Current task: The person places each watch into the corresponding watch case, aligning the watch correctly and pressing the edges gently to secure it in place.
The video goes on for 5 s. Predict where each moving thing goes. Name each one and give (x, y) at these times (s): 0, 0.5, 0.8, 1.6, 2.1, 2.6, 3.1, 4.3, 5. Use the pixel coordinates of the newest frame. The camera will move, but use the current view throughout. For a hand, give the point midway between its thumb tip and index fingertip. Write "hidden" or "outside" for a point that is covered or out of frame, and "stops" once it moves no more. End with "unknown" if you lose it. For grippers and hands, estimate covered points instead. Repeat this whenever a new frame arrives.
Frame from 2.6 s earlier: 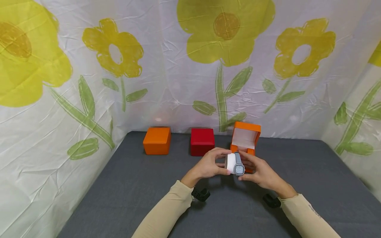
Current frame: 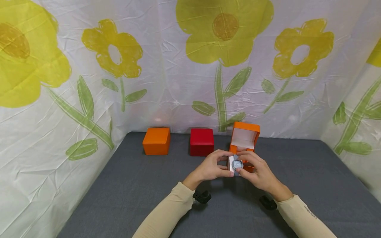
gray digital watch on a white cushion: (236, 165) (237, 166) (238, 167) (235, 163) (237, 162) (243, 156) stops
left hand: (230, 164) (231, 165) (232, 165) (230, 162) (231, 161) (237, 156) (237, 154) (237, 154) (234, 151)
right hand: (233, 165) (236, 163) (235, 162) (234, 163) (235, 161) (242, 157) (241, 154) (240, 155) (247, 149)

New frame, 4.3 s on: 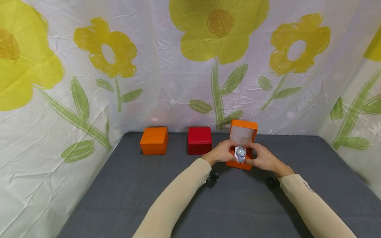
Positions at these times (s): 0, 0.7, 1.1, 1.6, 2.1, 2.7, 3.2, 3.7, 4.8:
left hand: (235, 152) (232, 150) (229, 154) (228, 155) (227, 155) (227, 149) (227, 149) (227, 151) (227, 153)
right hand: (238, 153) (245, 147) (249, 128) (244, 125) (244, 130) (242, 139) (242, 147) (240, 155) (246, 154)

